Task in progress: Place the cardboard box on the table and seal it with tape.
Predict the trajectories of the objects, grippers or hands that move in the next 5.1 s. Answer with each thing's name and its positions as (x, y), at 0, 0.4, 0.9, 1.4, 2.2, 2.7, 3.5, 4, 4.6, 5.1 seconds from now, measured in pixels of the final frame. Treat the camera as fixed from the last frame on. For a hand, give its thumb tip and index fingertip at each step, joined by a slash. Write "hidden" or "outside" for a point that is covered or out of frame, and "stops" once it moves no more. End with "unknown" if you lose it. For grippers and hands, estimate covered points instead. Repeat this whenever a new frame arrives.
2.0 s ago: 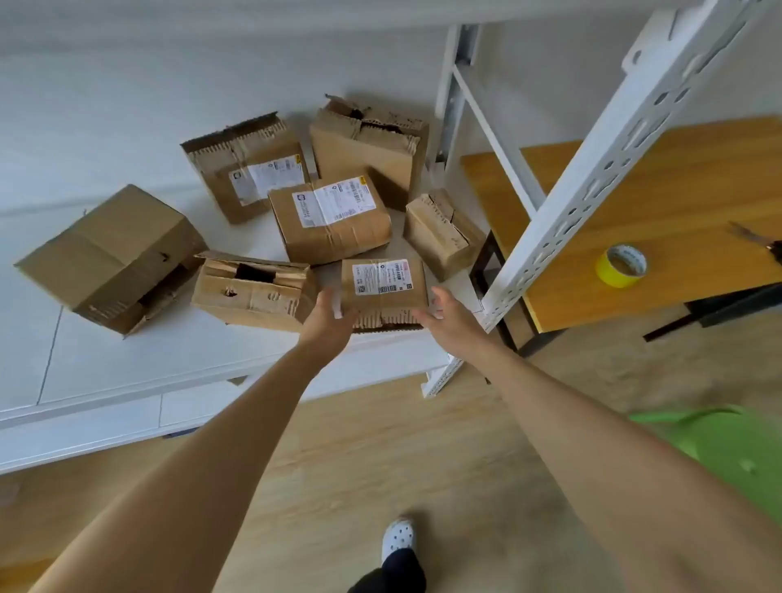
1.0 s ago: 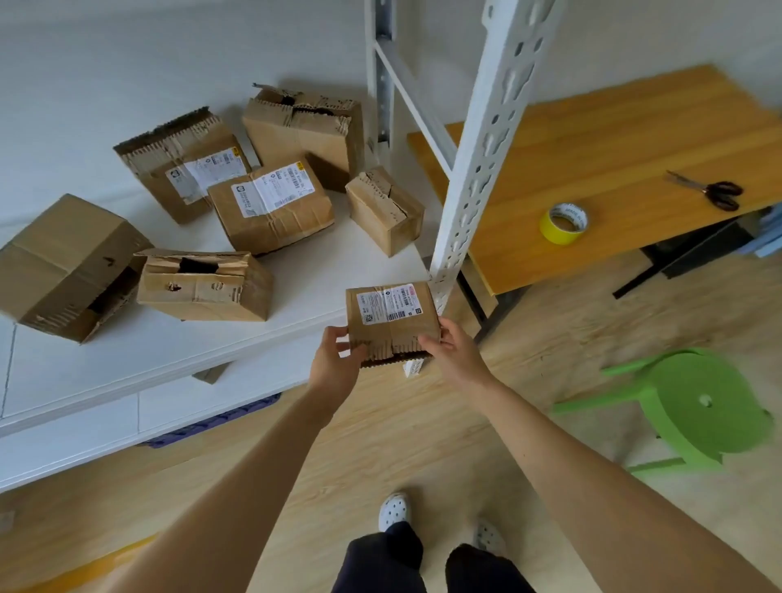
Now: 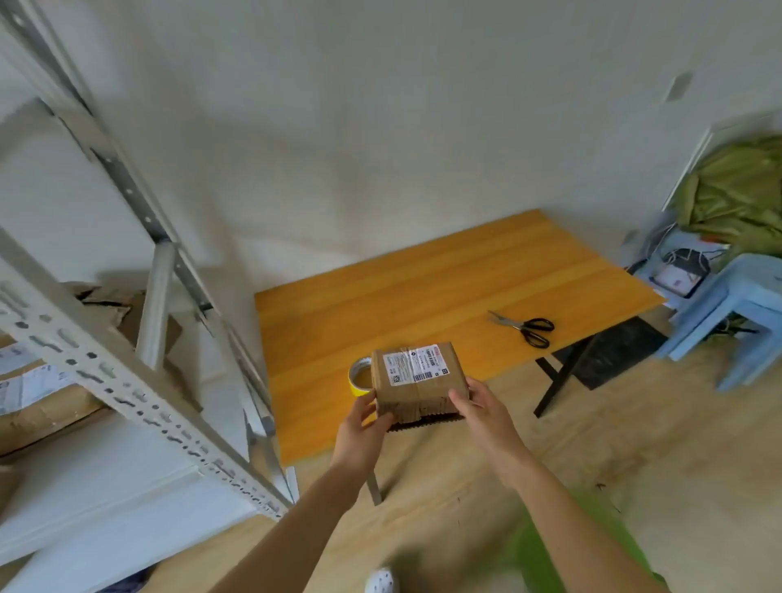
small cardboard box with corrugated flaps: (419, 384) (429, 322) (411, 301) (404, 295) (388, 292) stops
yellow tape roll: (363, 377) (363, 377) (363, 377) (363, 377) (363, 377) (363, 377) (363, 377) (367, 366) (355, 331) (348, 310)
left hand: (388, 411)/(377, 387) (398, 341)/(396, 327) (387, 317)/(383, 316) (375, 301)/(372, 305) (374, 301)/(361, 285) (393, 307)/(375, 287) (376, 317)/(373, 318) (375, 373)/(381, 369) (356, 348)/(355, 340) (355, 324)/(349, 321)
right hand: (448, 390)/(451, 377) (454, 319)/(459, 315) (430, 291)/(436, 291) (416, 298)/(415, 283) (401, 287)/(401, 274) (394, 303)/(387, 289) (413, 342)/(396, 323) (380, 367)/(376, 344) (368, 309)/(363, 310) (360, 296)/(360, 295)

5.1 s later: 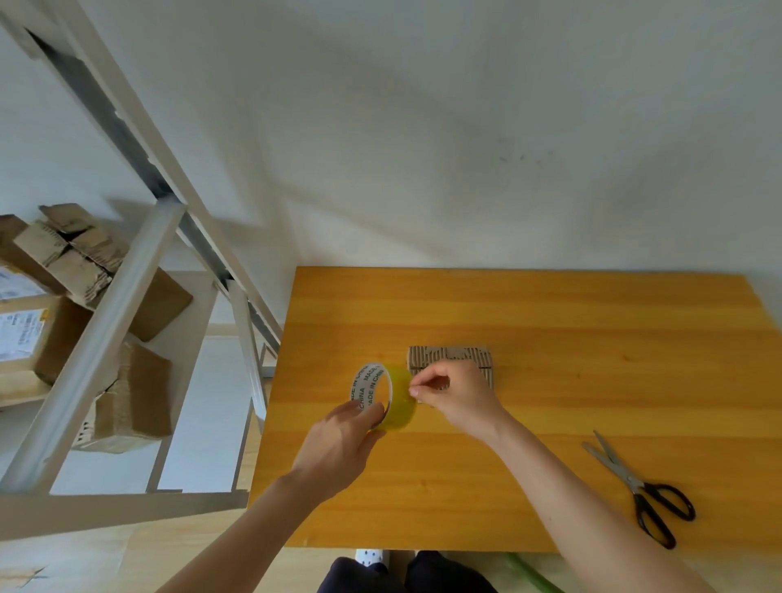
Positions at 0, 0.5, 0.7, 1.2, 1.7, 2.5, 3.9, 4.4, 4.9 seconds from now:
yellow tape roll: (382, 396) (380, 375) (386, 362) (398, 370) (391, 371) (359, 390) (373, 370) stops
left hand: (384, 427)/(378, 418) (376, 413)/(374, 402) (381, 397)/(374, 388) (397, 380)/(399, 382) (400, 367)/(376, 376) (392, 371)/(357, 384) (398, 356)/(392, 352) stops
right hand: (408, 387)/(407, 388) (408, 367)/(407, 374) (412, 346)/(411, 353) (419, 344)/(437, 329) (436, 340)/(438, 337) (482, 334)/(483, 338) (502, 356)/(503, 358) (499, 357)/(501, 361) (497, 360)/(494, 362)

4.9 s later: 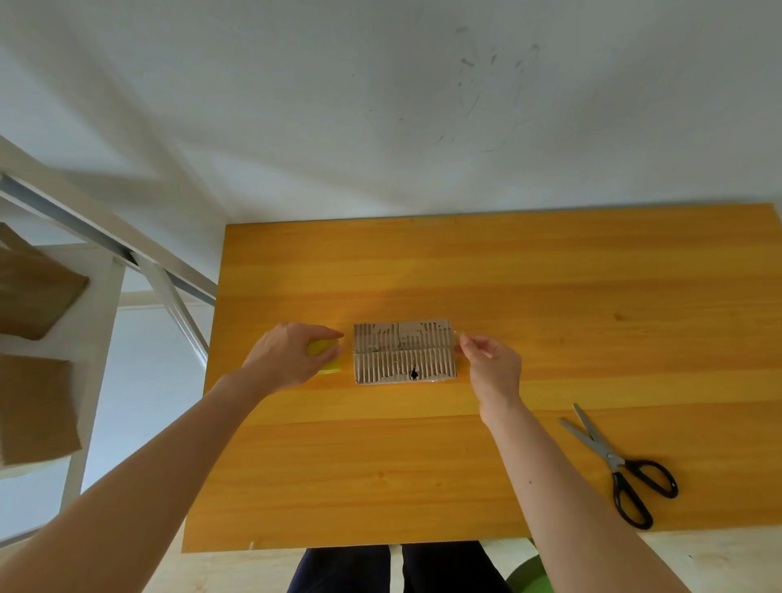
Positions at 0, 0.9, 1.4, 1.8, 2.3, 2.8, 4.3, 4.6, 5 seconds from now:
yellow tape roll: (319, 356) (334, 365) (339, 367) (332, 360) (334, 361) (343, 363) (338, 368) stops
black-handled scissors: (620, 465) (620, 465) (620, 465) (620, 465) (620, 465) (620, 465) (609, 462) (611, 464) (546, 439)
left hand: (339, 341)/(341, 330) (350, 346)/(354, 341) (355, 347)/(358, 343) (351, 346)/(352, 337) (355, 343)/(356, 337) (358, 345)/(358, 332) (580, 458)/(606, 445) (573, 440)/(596, 424) (503, 383)/(521, 365)
right hand: (464, 335)/(459, 339) (455, 341)/(456, 334) (414, 340)/(435, 300) (370, 389)/(378, 338) (429, 374)/(445, 322) (433, 380)/(439, 323) (628, 486)/(645, 461) (629, 480)/(644, 461) (540, 467)/(564, 468)

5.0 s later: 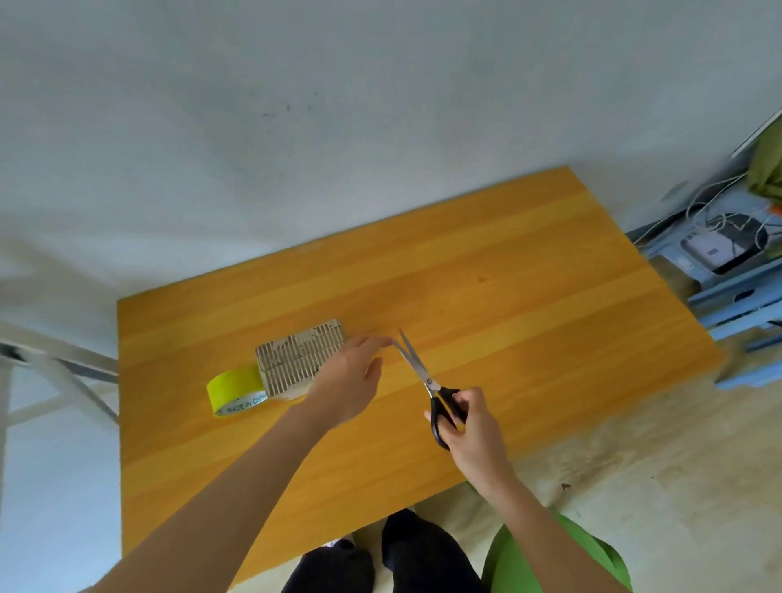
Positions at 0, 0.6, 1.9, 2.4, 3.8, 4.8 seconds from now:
yellow tape roll: (237, 390) (238, 392) (252, 387) (247, 385) (240, 389) (207, 411)
black-handled scissors: (434, 390) (289, 432) (271, 357) (263, 358) (256, 420) (277, 425)
left hand: (378, 353)/(391, 334) (214, 387)/(231, 366) (256, 384)/(259, 367) (253, 390)/(252, 369) (256, 389)/(253, 369) (215, 380)/(217, 383)
right hand: (432, 413)/(447, 406) (279, 456)/(306, 453) (261, 377)/(305, 354) (241, 383)/(290, 373) (243, 427)/(271, 456) (287, 439)/(299, 435)

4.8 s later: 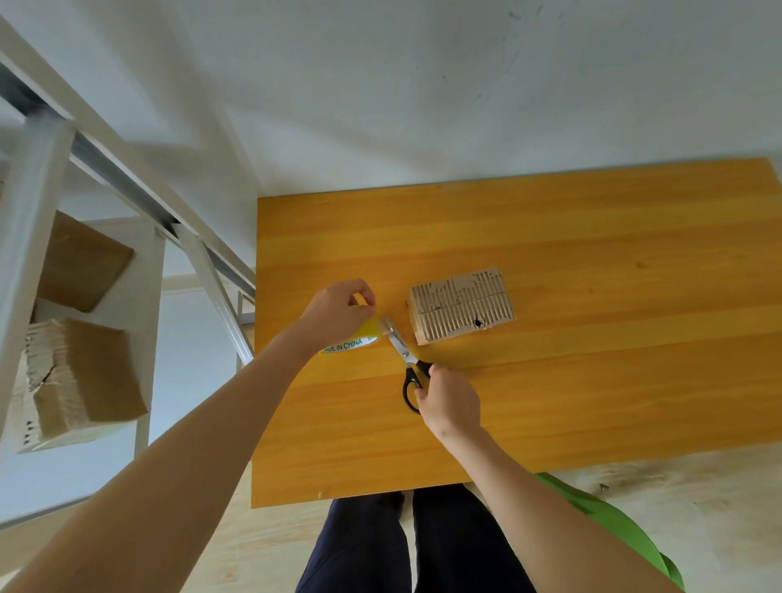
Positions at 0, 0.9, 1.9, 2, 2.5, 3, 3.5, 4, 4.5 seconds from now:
yellow tape roll: (351, 331) (377, 347) (411, 357) (426, 363) (422, 356) (416, 338) (420, 340) (432, 334) (436, 332)
black-handled scissors: (412, 362) (419, 383) stops
left hand: (372, 304)/(373, 307) (391, 331)/(404, 320) (435, 344)/(405, 358) (443, 350)/(418, 366) (447, 342)/(406, 349) (434, 329)/(408, 340) (452, 328)/(420, 340) (472, 323)/(452, 321) (473, 321)/(454, 324)
right hand: (420, 379)/(428, 378) (413, 325)/(411, 325) (470, 298)/(474, 300) (481, 300)/(484, 301) (492, 295)/(499, 298) (492, 289)/(494, 293) (495, 295)/(499, 303) stops

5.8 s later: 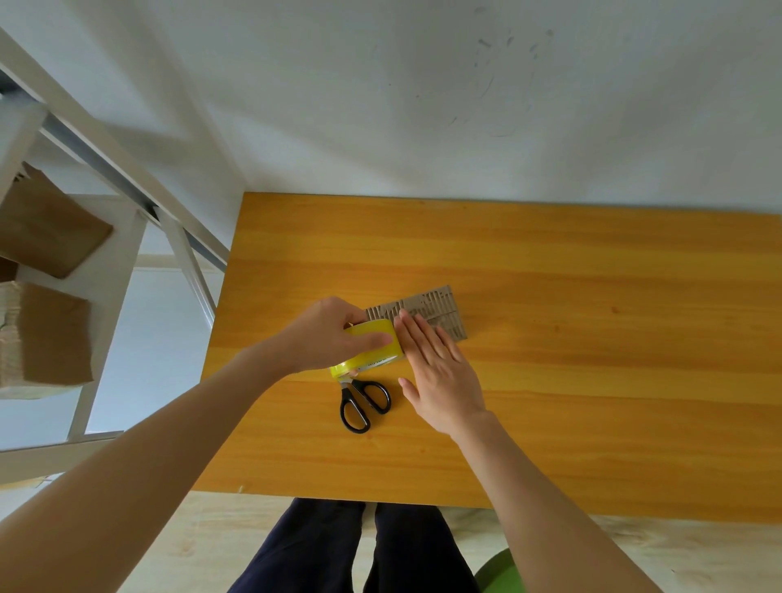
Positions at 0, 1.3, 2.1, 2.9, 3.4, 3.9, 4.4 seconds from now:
yellow tape roll: (365, 348) (339, 356) (331, 346) (328, 344) (316, 341) (308, 343) (307, 345)
left hand: (389, 335)/(355, 349) (379, 329)/(376, 328) (373, 323)/(349, 329) (357, 333)/(358, 324) (350, 335)/(340, 320) (345, 339)/(345, 331) (345, 336)/(347, 331)
right hand: (400, 377)/(406, 318) (416, 389)/(414, 354) (372, 419)/(373, 392) (386, 369)/(389, 318) (388, 366)/(390, 315) (385, 368)/(389, 314) (378, 435)/(389, 415)

